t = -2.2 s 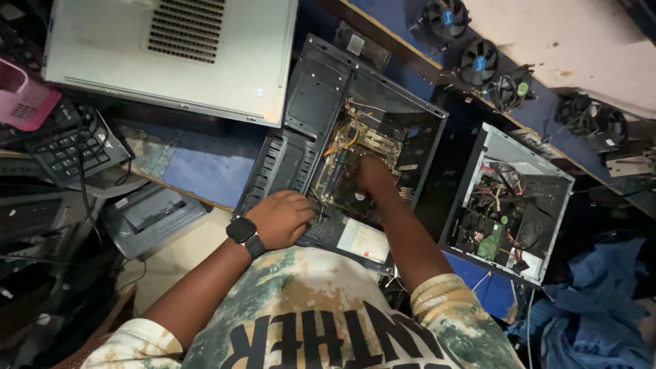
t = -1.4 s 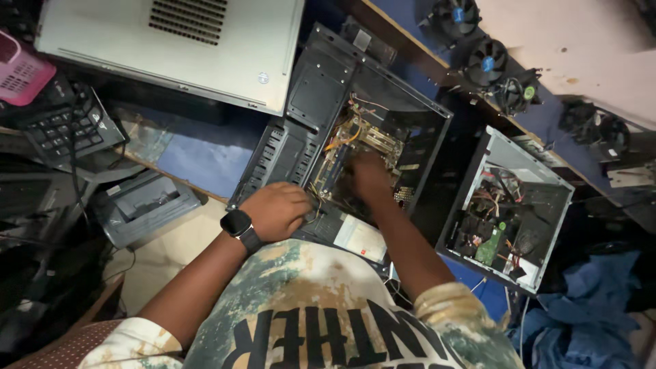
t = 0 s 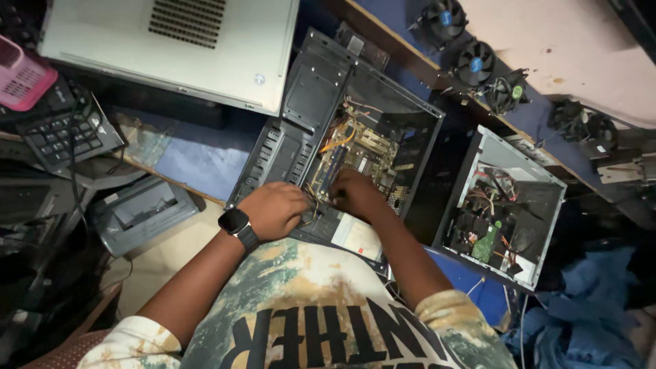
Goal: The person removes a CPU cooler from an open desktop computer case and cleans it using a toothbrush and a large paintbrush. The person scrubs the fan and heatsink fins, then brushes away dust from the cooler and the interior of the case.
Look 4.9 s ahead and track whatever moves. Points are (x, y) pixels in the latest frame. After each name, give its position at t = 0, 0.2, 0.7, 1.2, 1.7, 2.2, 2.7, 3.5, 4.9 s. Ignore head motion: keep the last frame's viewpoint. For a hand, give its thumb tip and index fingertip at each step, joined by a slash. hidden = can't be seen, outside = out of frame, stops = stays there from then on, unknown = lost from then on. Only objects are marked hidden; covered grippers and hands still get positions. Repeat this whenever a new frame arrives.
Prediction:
yellow and orange power cable bundle: (339, 138) (339, 138) (339, 138) (339, 138) (339, 138) (339, 138) (350, 109) (347, 109) (350, 129)
left hand: (299, 217)/(306, 209) (297, 218)/(305, 208) (294, 214)/(301, 210) (293, 216)/(300, 209) (293, 212)/(307, 203) (316, 194)/(324, 180) (350, 158)/(360, 142) (340, 131)/(346, 115) (326, 182)/(343, 165)
right hand: (338, 206)/(335, 197) (351, 190)/(359, 177) (346, 188)/(361, 170) (354, 182)/(365, 175) (377, 180)/(382, 173) (373, 204)/(383, 197) (369, 202)/(378, 198) (376, 205)/(384, 199) (375, 206)/(381, 199)

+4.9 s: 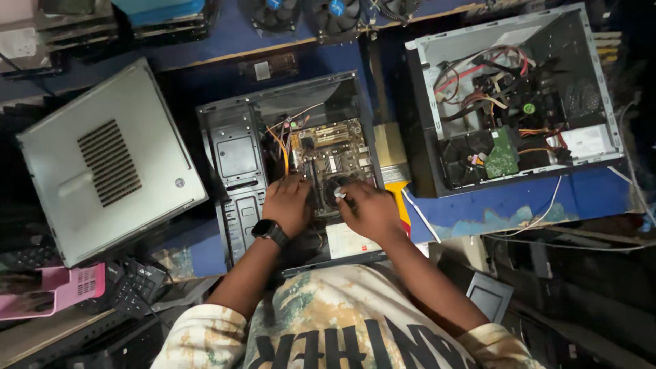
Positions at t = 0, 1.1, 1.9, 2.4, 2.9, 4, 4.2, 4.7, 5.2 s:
yellow and orange power cable bundle: (286, 154) (295, 156) (299, 157) (296, 162) (288, 153) (301, 108) stops
left hand: (306, 206)/(308, 182) (304, 180)/(306, 167) (306, 185)/(305, 172) (293, 198)/(296, 169) (284, 205)/(295, 171) (294, 196)/(288, 178) (293, 197)/(287, 177) (292, 196)/(288, 178) (295, 196)/(291, 182)
right hand: (341, 202)/(342, 192) (336, 204)/(341, 199) (314, 195)/(315, 187) (310, 189)/(310, 188) (304, 189)/(306, 188) (310, 138)/(310, 134) (306, 139)/(304, 136) (302, 139)/(302, 137) (296, 134)/(305, 134)

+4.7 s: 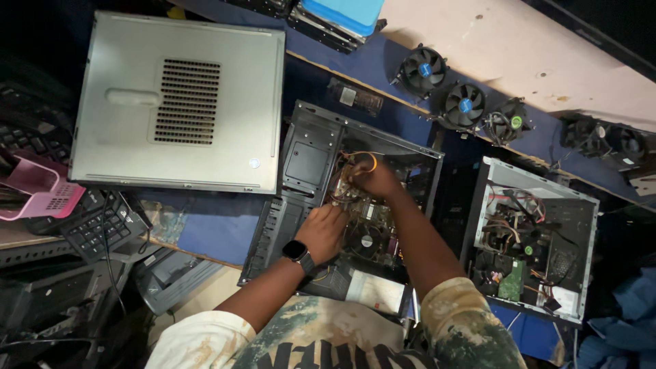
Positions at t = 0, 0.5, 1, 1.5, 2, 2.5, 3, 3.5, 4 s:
yellow and orange power cable bundle: (369, 159) (370, 158) (368, 159) (367, 161) (364, 165) (365, 167) (371, 173) stops
right hand: (353, 179)/(354, 177) (350, 171)/(356, 176) (349, 175)/(353, 175) (350, 175)/(350, 175) (348, 176)/(350, 176) (363, 181)/(373, 166) (383, 253)/(390, 242) (386, 250)/(399, 247) (394, 245)/(400, 247)

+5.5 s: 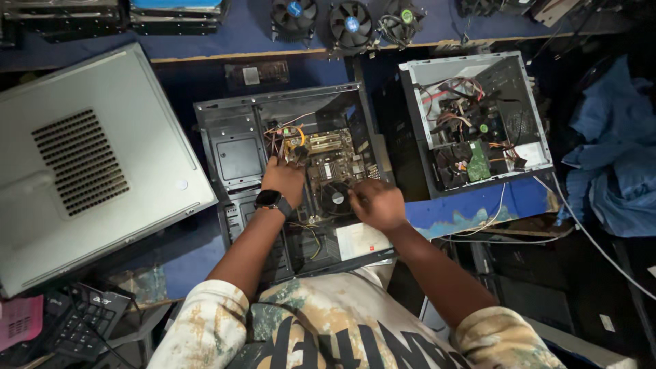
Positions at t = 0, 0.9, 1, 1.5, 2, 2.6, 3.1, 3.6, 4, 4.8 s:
left hand: (296, 181)/(298, 174) (293, 173)/(294, 171) (292, 178)/(292, 178) (308, 194)/(309, 184) (299, 243)/(299, 237) (308, 217)/(308, 210) (286, 175)/(289, 172) (299, 207)/(297, 195) (294, 212)/(290, 196) (308, 227)/(312, 216)

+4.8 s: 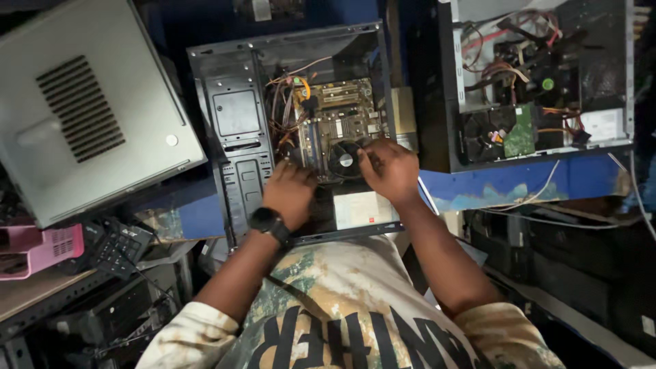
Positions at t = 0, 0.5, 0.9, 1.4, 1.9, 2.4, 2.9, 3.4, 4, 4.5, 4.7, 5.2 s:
left hand: (304, 189)/(310, 177) (302, 156)/(294, 142) (299, 142)/(292, 140) (298, 143)/(291, 131) (294, 142)/(286, 134) (302, 138)/(289, 135) (290, 151)/(283, 141) (291, 157)/(284, 143) (300, 144)/(289, 140) (300, 149)/(291, 145) (303, 148)/(294, 143) (302, 145)/(297, 141)
right hand: (360, 151)/(367, 152) (364, 154)/(370, 154) (366, 156)/(373, 159) (368, 159)/(375, 161) (375, 159)/(382, 162) (376, 159)/(383, 162) (377, 159)/(384, 163) (379, 155)/(386, 159) stops

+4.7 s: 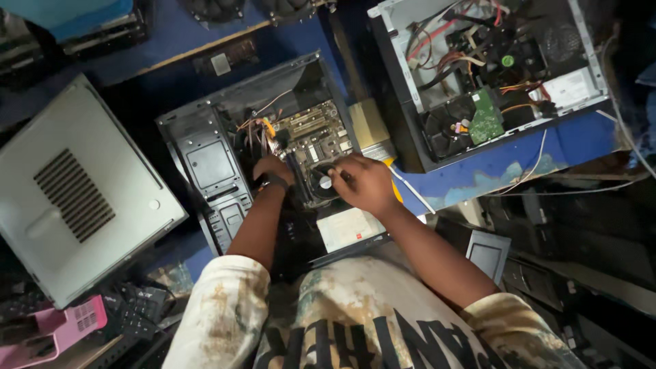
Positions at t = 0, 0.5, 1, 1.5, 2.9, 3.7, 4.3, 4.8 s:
large paintbrush with yellow and red handle: (380, 157) (380, 157) (380, 157) (380, 168) (376, 168) (344, 182) (332, 192) (332, 187)
left hand: (285, 175)/(276, 172) (284, 173)/(278, 170) (286, 163)/(281, 163) (291, 187)/(288, 184) (264, 249)/(264, 239) (269, 235)/(268, 222) stops
right hand: (331, 171)/(338, 170) (333, 172)/(339, 172) (334, 172)/(342, 173) (383, 172)/(383, 170) (405, 216)/(426, 187) (327, 196)/(325, 189) (312, 202)/(311, 197) (317, 195)/(316, 188)

